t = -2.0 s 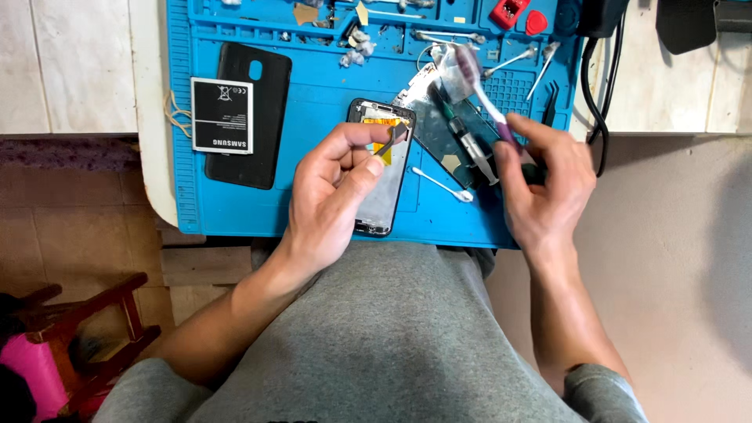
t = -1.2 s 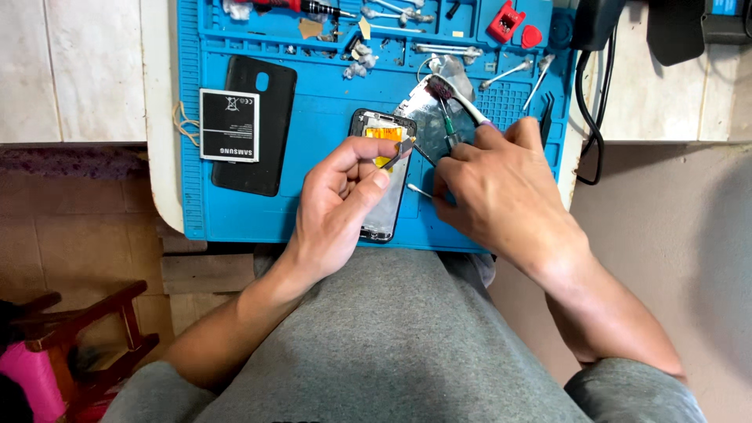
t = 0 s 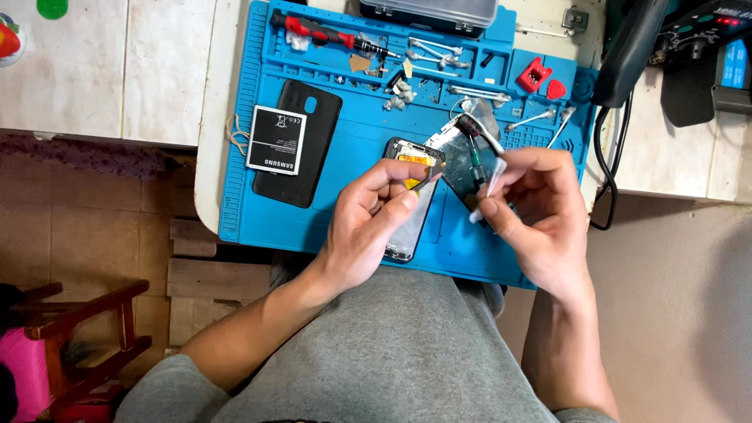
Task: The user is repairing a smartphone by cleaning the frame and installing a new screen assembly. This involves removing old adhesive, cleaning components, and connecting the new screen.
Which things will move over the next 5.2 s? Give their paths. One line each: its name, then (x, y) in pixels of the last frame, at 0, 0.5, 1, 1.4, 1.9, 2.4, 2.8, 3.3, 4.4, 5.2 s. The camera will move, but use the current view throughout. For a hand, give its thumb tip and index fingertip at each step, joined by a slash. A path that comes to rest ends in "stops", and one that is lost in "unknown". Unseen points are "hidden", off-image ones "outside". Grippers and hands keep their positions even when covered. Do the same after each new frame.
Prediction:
white cotton swab: (489, 190) (501, 181) (490, 186) (485, 184) (474, 187) (478, 195) (472, 187) (469, 187) (488, 195) (479, 189)
small orange and black flex component: (437, 170) (440, 169) (440, 170) (440, 172) (440, 176) (439, 180) (440, 179) stops
left hand: (411, 197)/(426, 177) (414, 199)/(427, 175) (414, 196)/(427, 172) (413, 199)/(428, 175) (418, 201)/(431, 177) (420, 201)/(432, 182) (418, 203)/(432, 184) (419, 202)/(432, 184) (419, 201)/(432, 180) (423, 209)/(438, 188)
right hand: (484, 204)/(508, 163) (507, 181)/(514, 169) (504, 184)/(461, 194) (486, 189)/(474, 201) (470, 188)/(466, 182) (459, 188)/(458, 193) (470, 178)/(457, 196) (466, 183)/(458, 209) (459, 188)/(468, 186) (464, 177)/(460, 191)

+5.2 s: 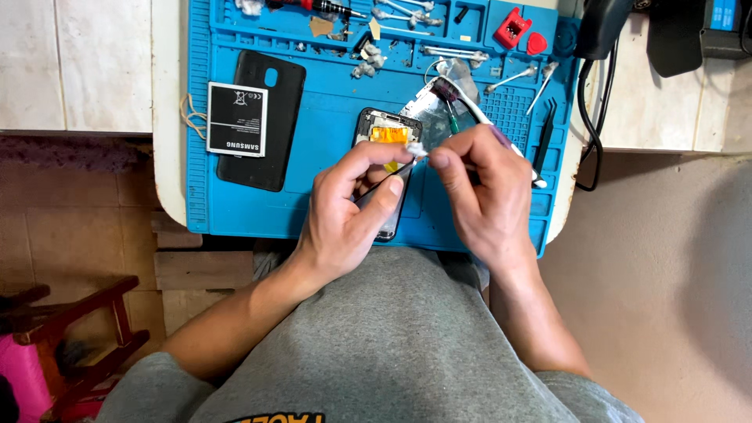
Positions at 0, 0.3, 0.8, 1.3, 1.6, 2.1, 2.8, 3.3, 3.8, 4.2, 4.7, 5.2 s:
white cotton swab: (442, 159) (438, 156) (436, 159) (442, 163) (444, 158) (446, 140) (473, 160) (482, 190) (473, 193) (475, 198) (456, 187) (465, 170)
curved metal tweezers: (394, 175) (392, 178) (391, 176) (393, 174) (393, 174) (394, 178) (387, 187) (394, 169) (375, 172) (375, 173) (372, 168) (373, 161)
small orange and black flex component: (417, 156) (421, 154) (418, 156) (418, 156) (419, 156) (422, 155) (421, 162) (424, 203) (423, 201) (427, 198) (421, 183) (420, 173)
left hand: (397, 184)/(412, 160) (402, 179)/(417, 156) (398, 179)/(412, 158) (398, 179)/(414, 156) (397, 179)/(411, 156) (398, 183)/(415, 158) (404, 184)/(425, 161) (408, 183)/(432, 182) (415, 185)/(420, 179) (421, 201)/(423, 182) (418, 190)/(417, 177) (410, 183)/(413, 165)
right hand: (439, 147)/(437, 162) (445, 144)/(444, 170) (438, 153)/(442, 170) (446, 158)/(447, 171) (452, 147)/(448, 170) (463, 132)/(450, 157) (420, 168)/(429, 154) (421, 205)/(427, 194) (417, 196)/(421, 194) (424, 183)/(424, 190) (416, 188)/(426, 175) (429, 180)/(432, 174)

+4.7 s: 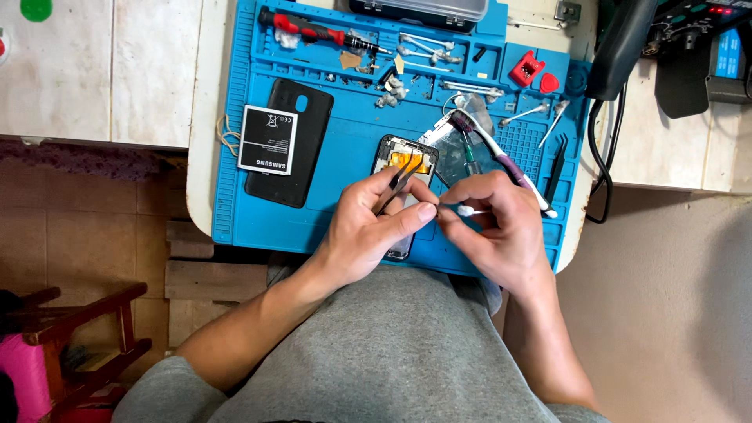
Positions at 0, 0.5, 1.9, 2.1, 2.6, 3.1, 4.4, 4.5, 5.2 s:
purple and white toothbrush: (501, 157) (501, 157) (501, 157) (501, 157) (501, 157) (501, 157) (529, 137) (548, 135) (495, 189)
white cotton swab: (471, 211) (483, 196) (475, 184) (480, 190) (486, 185) (475, 188) (536, 169) stops
curved metal tweezers: (392, 190) (395, 183) (418, 187) (418, 186) (421, 186) (417, 189) (419, 184) (420, 184) (409, 184)
small orange and black flex component: (438, 207) (437, 197) (438, 174) (438, 176) (439, 175) (435, 176) stops
left hand: (435, 213)/(434, 200) (429, 206)/(431, 190) (416, 191)/(427, 205) (414, 189)/(425, 204) (416, 187)/(427, 204) (417, 189)/(428, 206) (415, 193)/(428, 191) (416, 194)/(428, 192) (406, 189)/(431, 182)
right hand: (433, 211)/(443, 199) (445, 204)/(449, 198) (470, 181)/(460, 183) (461, 185)/(461, 181) (469, 183)/(474, 178) (462, 183)/(467, 187) (541, 154)/(557, 129) (539, 157)/(568, 138) (510, 194)/(503, 194)

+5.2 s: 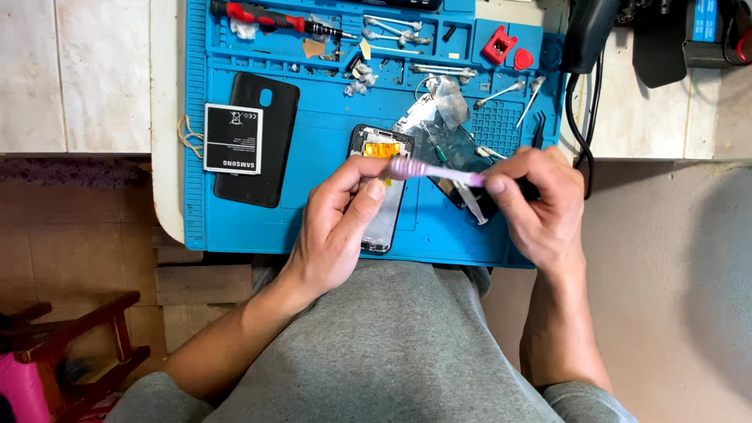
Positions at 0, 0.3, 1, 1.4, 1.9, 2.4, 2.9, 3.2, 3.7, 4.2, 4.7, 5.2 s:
purple and white toothbrush: (466, 177) (465, 168) (504, 143) (472, 209) (471, 201) (471, 190) (467, 193) (468, 200) (518, 125) (500, 127) (484, 133) (486, 131)
curved metal tweezers: (381, 177) (380, 177) (363, 186) (352, 192) (350, 188) (354, 186) (354, 189) (352, 188) (336, 155) (323, 129) (316, 136) (320, 154)
small orange and black flex component: (402, 169) (400, 169) (407, 180) (394, 222) (393, 213) (402, 207) (403, 208) (401, 209) (373, 157) (351, 116) (346, 125) (346, 124)
left hand: (377, 183)/(404, 173) (378, 186)/(402, 175) (380, 190)/(403, 169) (393, 177)/(388, 183) (394, 170)/(385, 179) (369, 177)/(380, 184) (388, 180)/(380, 184) (369, 172)/(382, 184) (380, 187)/(383, 178) (329, 125)/(327, 123) (325, 129)/(316, 124) (324, 158)/(326, 142)
right hand: (487, 180)/(481, 180) (490, 170)/(481, 175) (542, 146)/(515, 169) (508, 202)/(504, 218) (509, 199)/(508, 213) (510, 191)/(511, 205) (504, 191)/(508, 208) (505, 196)/(506, 206) (538, 160)/(518, 167) (493, 153)/(501, 166) (479, 155)/(492, 169) (481, 154)/(491, 166)

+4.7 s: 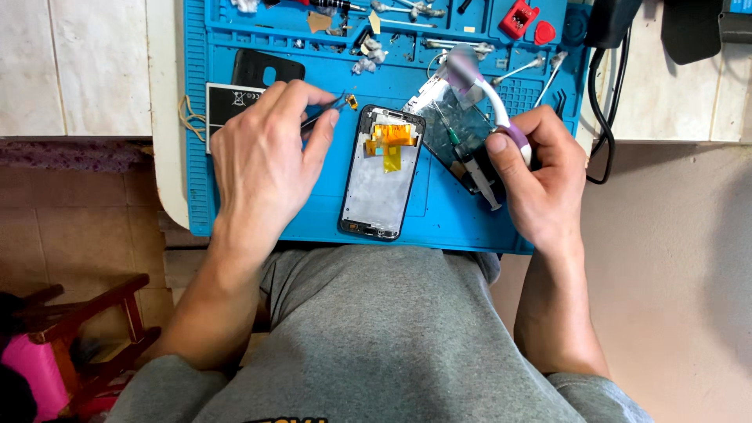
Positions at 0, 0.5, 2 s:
purple and white toothbrush: (499, 110) (501, 109) (449, 85)
curved metal tweezers: (320, 115) (325, 134) (384, 163)
left hand: (330, 107)/(320, 102) (328, 137)/(330, 121) (402, 171)/(413, 142)
right hand: (494, 134)/(506, 150) (495, 133)/(505, 146) (405, 163)/(420, 110)

